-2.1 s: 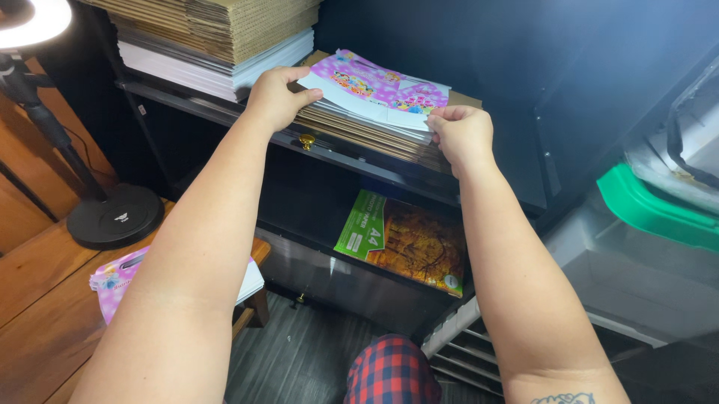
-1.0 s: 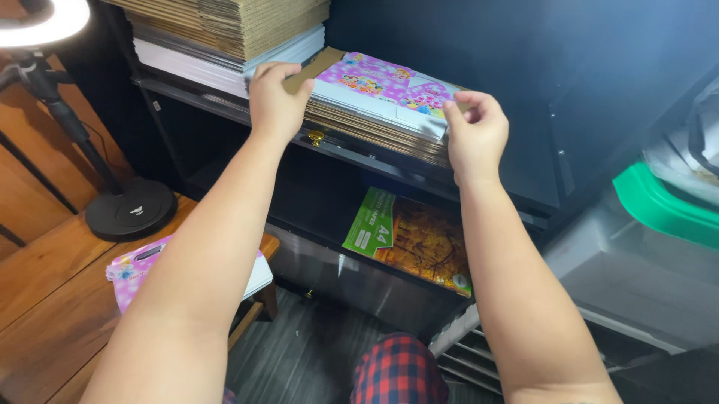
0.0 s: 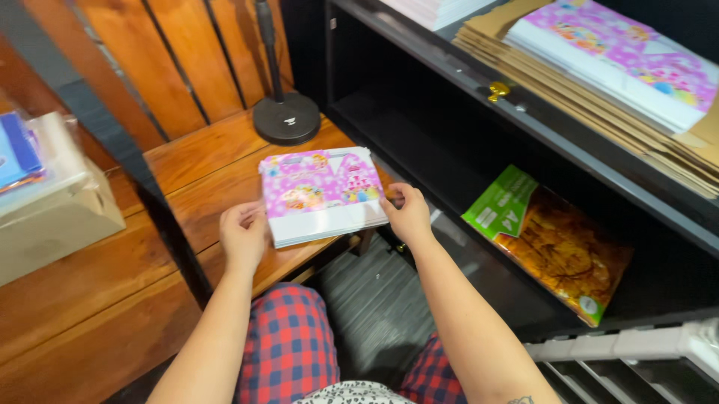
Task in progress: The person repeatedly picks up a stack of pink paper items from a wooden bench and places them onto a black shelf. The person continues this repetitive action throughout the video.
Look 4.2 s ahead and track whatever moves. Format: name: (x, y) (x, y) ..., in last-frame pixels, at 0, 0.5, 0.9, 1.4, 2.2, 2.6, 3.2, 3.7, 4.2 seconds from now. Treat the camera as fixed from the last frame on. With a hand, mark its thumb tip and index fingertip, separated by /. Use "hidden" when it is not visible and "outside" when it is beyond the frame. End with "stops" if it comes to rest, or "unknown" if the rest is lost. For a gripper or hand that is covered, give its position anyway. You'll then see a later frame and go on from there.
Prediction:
flat pink princess gift box: (324, 193) (324, 193) (324, 193) (324, 193) (331, 188) (332, 185) (330, 179) (324, 169) (328, 180)
left hand: (262, 216)/(257, 206) (272, 221)/(266, 209) (270, 220)/(264, 203) (270, 218)/(265, 203) (273, 209)/(268, 199) (269, 204)/(266, 192) (277, 208)/(268, 188) (266, 201)/(255, 181) (278, 207)/(267, 189)
right hand: (382, 202)/(391, 189) (361, 211)/(382, 187) (361, 211)/(385, 188) (360, 210)/(385, 188) (360, 211)/(385, 188) (361, 211)/(385, 188) (367, 204)/(386, 186) (374, 194)/(382, 182) (378, 197)/(384, 186)

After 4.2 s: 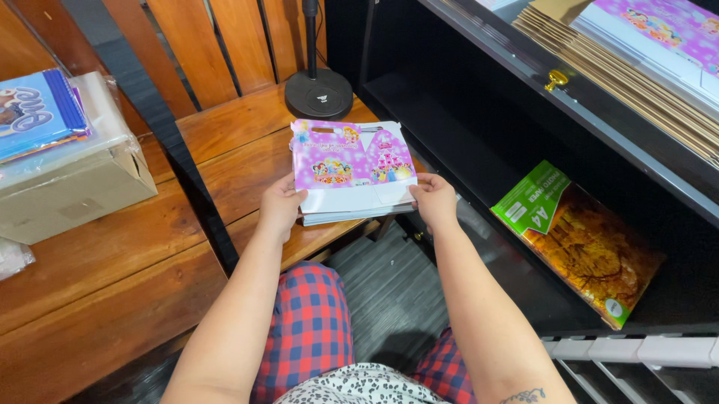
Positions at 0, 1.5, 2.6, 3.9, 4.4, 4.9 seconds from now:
flat pink princess gift box: (353, 166) (658, 43) (682, 34) (681, 42) (663, 38) (663, 38)
left hand: (309, 190)/(299, 171) (550, 92)/(556, 31) outside (603, 15)/(585, 7) (586, 33)/(574, 19) (332, 181)/(331, 173)
right hand: (410, 186)/(416, 176) outside outside outside outside (510, 160)/(514, 154)

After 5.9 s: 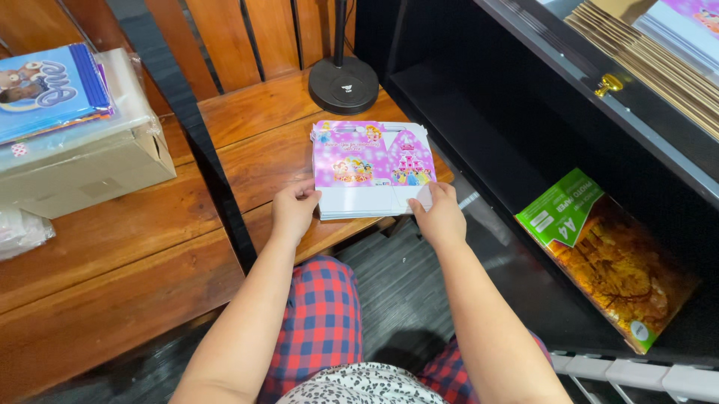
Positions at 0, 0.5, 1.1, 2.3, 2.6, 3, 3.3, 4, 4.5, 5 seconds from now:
flat pink princess gift box: (372, 168) (370, 166) (373, 163) (427, 101) (555, 64) outside outside outside outside (715, 47)
left hand: (322, 193)/(317, 182) (322, 192)/(317, 181) (329, 186)/(319, 172) (333, 146)/(325, 115) (437, 108)/(429, 73) (668, 32)/outside outside outside (684, 14)/outside (691, 16)/outside
right hand: (410, 202)/(430, 187) (410, 201)/(430, 188) (412, 199)/(432, 184) (518, 160)/(523, 133) (683, 150)/(703, 111) outside outside outside outside outside

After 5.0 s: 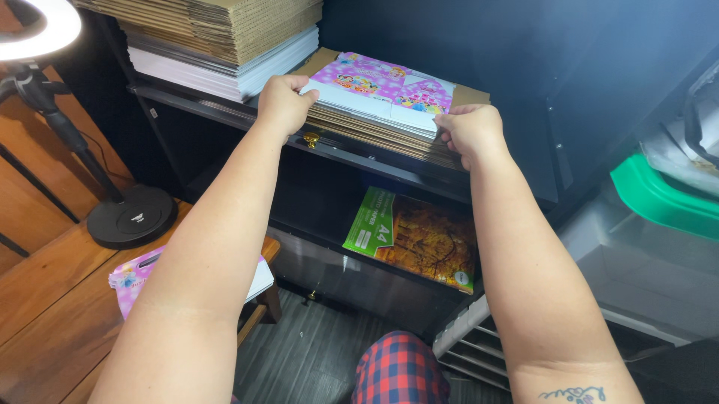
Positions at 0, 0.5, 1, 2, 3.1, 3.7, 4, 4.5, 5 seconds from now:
flat pink princess gift box: (135, 281) (135, 281) (135, 281) (135, 281) (134, 294) (143, 288) (135, 280) (132, 264) (146, 230)
left hand: (316, 92)/(307, 79) (284, 93)/(281, 81) (148, 290)/(142, 281) (142, 339)/(120, 326) (139, 331)/(119, 315) (139, 327)/(114, 310) (123, 326)/(96, 305) (102, 317)/(76, 292) (94, 284)/(72, 249)
right hand: (437, 116)/(442, 117) (433, 99)/(455, 74) (309, 233)/(306, 222) (232, 291)/(241, 269) (232, 291)/(243, 269) (240, 282)/(255, 259) (253, 265)/(264, 248) (253, 258)/(253, 242) (285, 233)/(286, 208)

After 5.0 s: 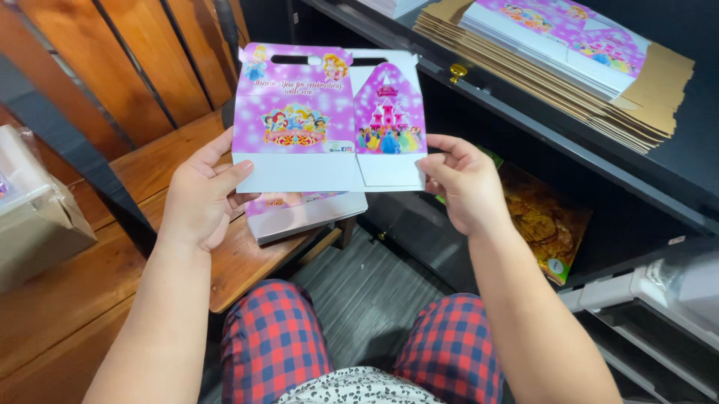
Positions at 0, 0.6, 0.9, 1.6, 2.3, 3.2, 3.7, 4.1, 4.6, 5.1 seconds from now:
flat pink princess gift box: (329, 120) (518, 38) (574, 2) (562, 8) (550, 32) (543, 31) stops
left hand: (255, 163)/(239, 128) (420, 53)/(418, 13) outside (505, 13)/outside (502, 30)/outside (474, 36)/(463, 16) (299, 167)/(293, 155) (245, 215)/(236, 204) (250, 224)/(240, 211) (250, 226)/(239, 208)
right hand: (420, 163)/(424, 139) (639, 113)/(643, 86) (677, 77)/(686, 60) (658, 48)/(659, 44) (638, 67)/(649, 67) (647, 80)/(652, 73) (448, 184)/(447, 173) (375, 196)/(379, 186) (335, 204)/(356, 180) (337, 206)/(358, 183)

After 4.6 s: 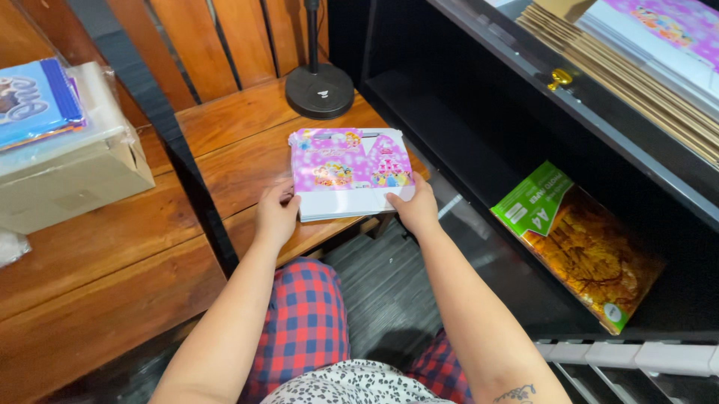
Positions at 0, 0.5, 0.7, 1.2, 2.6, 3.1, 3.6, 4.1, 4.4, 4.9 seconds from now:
flat pink princess gift box: (352, 172) (352, 172) (353, 170) (350, 172) (343, 159) (419, 93) (638, 39) outside outside (715, 28)
left hand: (301, 198)/(294, 183) (301, 200)/(293, 180) (302, 199)/(294, 180) (300, 195)/(294, 180) (275, 183)/(270, 166) (321, 118)/(312, 92) (500, 46)/(505, 30) outside outside outside
right hand: (389, 195)/(414, 173) (391, 197)/(416, 177) (392, 197)/(414, 176) (403, 190)/(410, 182) (408, 188)/(414, 174) (524, 148)/(533, 125) outside outside outside outside

